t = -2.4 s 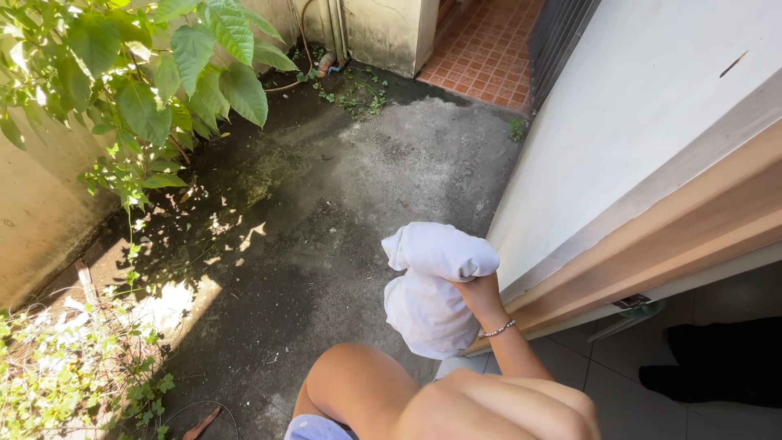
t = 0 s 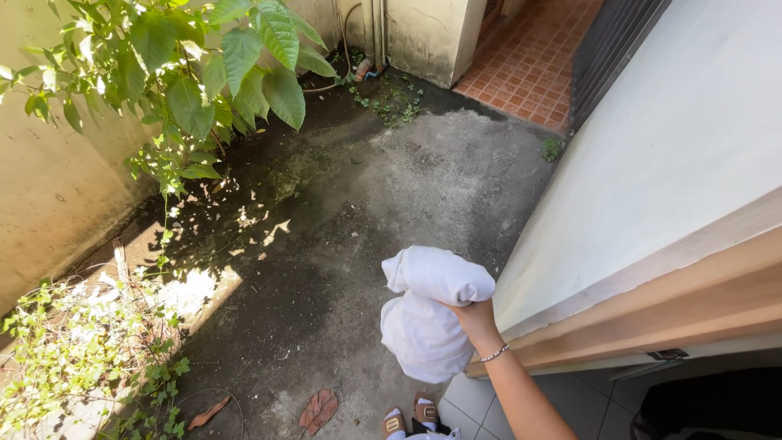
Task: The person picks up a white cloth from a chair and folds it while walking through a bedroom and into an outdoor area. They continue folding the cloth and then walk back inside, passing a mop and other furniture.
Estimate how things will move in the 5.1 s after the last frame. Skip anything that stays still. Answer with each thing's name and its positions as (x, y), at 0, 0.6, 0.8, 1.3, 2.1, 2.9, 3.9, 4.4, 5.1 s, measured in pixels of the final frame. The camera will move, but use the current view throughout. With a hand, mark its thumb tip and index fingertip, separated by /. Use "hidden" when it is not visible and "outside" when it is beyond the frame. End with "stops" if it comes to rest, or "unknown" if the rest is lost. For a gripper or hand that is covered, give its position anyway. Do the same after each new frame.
white cloth: (430, 306) (442, 293) (434, 296) (402, 286) (335, 227) (340, 192) (342, 146) (349, 137) (332, 150)
right hand: (436, 297)/(452, 270) (447, 283)/(461, 255) (438, 285)/(450, 255) (422, 270)/(418, 245) (348, 204)/(350, 197) (367, 181)/(382, 168) (369, 123)/(371, 124) (366, 132)/(367, 131) (349, 139)/(363, 130)

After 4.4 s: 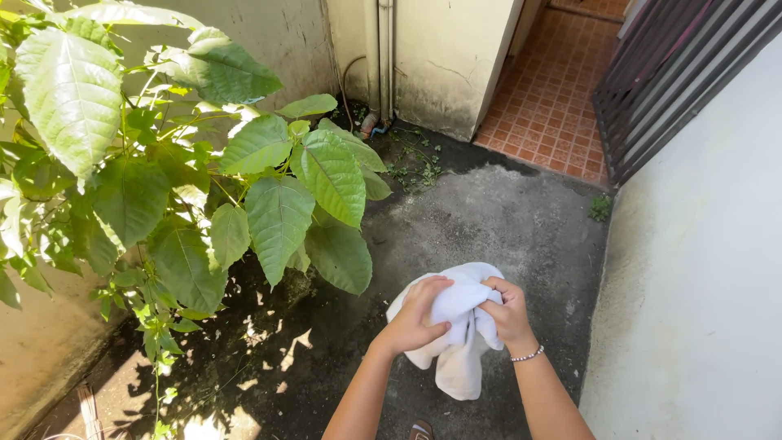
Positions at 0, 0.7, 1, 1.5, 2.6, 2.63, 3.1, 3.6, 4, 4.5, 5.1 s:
white cloth: (457, 318) (415, 314) (432, 306) (441, 307) (426, 347) (428, 347) (433, 338) (436, 316) (434, 339) (416, 357) (428, 351)
left hand: (445, 324)/(444, 283) (369, 284)/(384, 270) (392, 293)/(394, 271) (405, 292)/(393, 270) (422, 313)/(414, 292) (420, 314)/(413, 295) (363, 326)/(358, 314) (331, 309)/(327, 302) (397, 322)/(407, 325) (391, 298)/(407, 297) (412, 327)/(421, 320)
right hand: (475, 300)/(477, 300) (444, 304)/(452, 276) (483, 271)/(472, 261) (441, 265)/(439, 260) (433, 304)/(448, 301) (433, 306)/(452, 303) (492, 294)/(504, 288) (515, 252)/(518, 255) (472, 272)/(472, 276) (426, 307)/(425, 295) (440, 347)/(431, 328)

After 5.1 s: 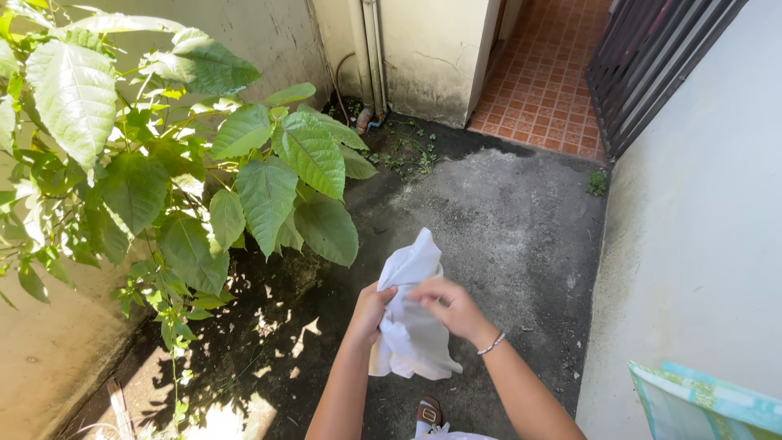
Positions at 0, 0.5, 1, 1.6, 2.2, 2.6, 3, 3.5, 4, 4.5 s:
white cloth: (411, 312) (420, 399) outside outside outside outside outside outside outside outside
left hand: (395, 291)/(403, 284) (412, 383)/(414, 364) outside outside outside outside outside outside outside outside
right hand: (422, 307)/(412, 290) (444, 328)/(446, 329) outside/(385, 429) outside outside outside outside outside outside outside

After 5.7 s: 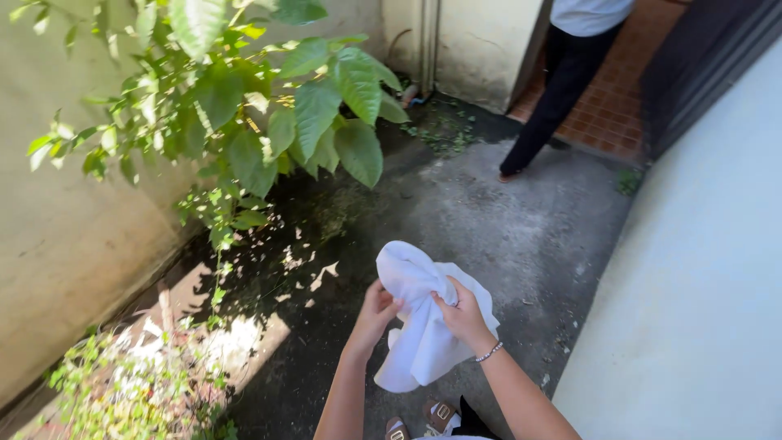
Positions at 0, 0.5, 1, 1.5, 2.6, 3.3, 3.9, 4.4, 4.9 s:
white cloth: (425, 315) (438, 318) (439, 310) (422, 294) (395, 304) (327, 370) outside outside outside
left hand: (405, 301)/(383, 274) (442, 299)/(442, 291) (436, 286)/(442, 284) (385, 262)/(394, 253) (417, 305)/(395, 262) (311, 345)/(293, 333) outside outside outside
right hand: (432, 295)/(430, 281) (456, 308)/(449, 296) (458, 305)/(455, 295) (479, 281)/(470, 279) (410, 275)/(397, 254) (322, 345)/(297, 326) outside outside outside

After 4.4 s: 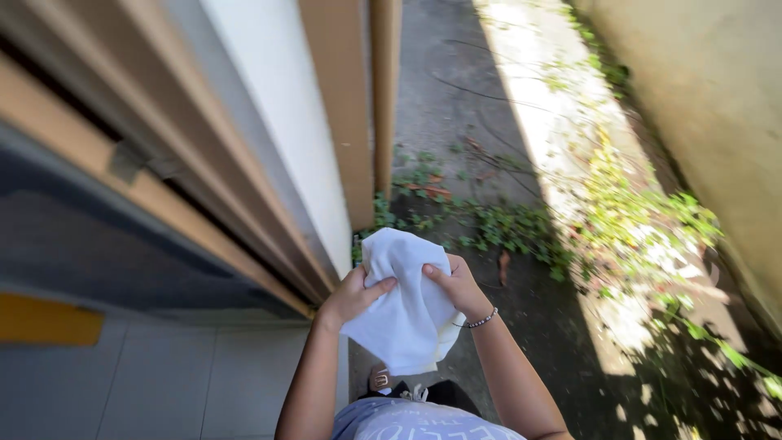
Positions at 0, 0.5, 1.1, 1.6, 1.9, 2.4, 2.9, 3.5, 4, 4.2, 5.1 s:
white cloth: (404, 297) (300, 315) outside outside outside outside outside outside outside outside hidden
left hand: (394, 287)/(394, 265) (266, 299)/(271, 290) outside outside outside outside outside outside outside outside unknown
right hand: (426, 271)/(417, 267) (305, 278)/(296, 276) (150, 424)/(128, 425) outside outside outside outside outside outside outside unknown

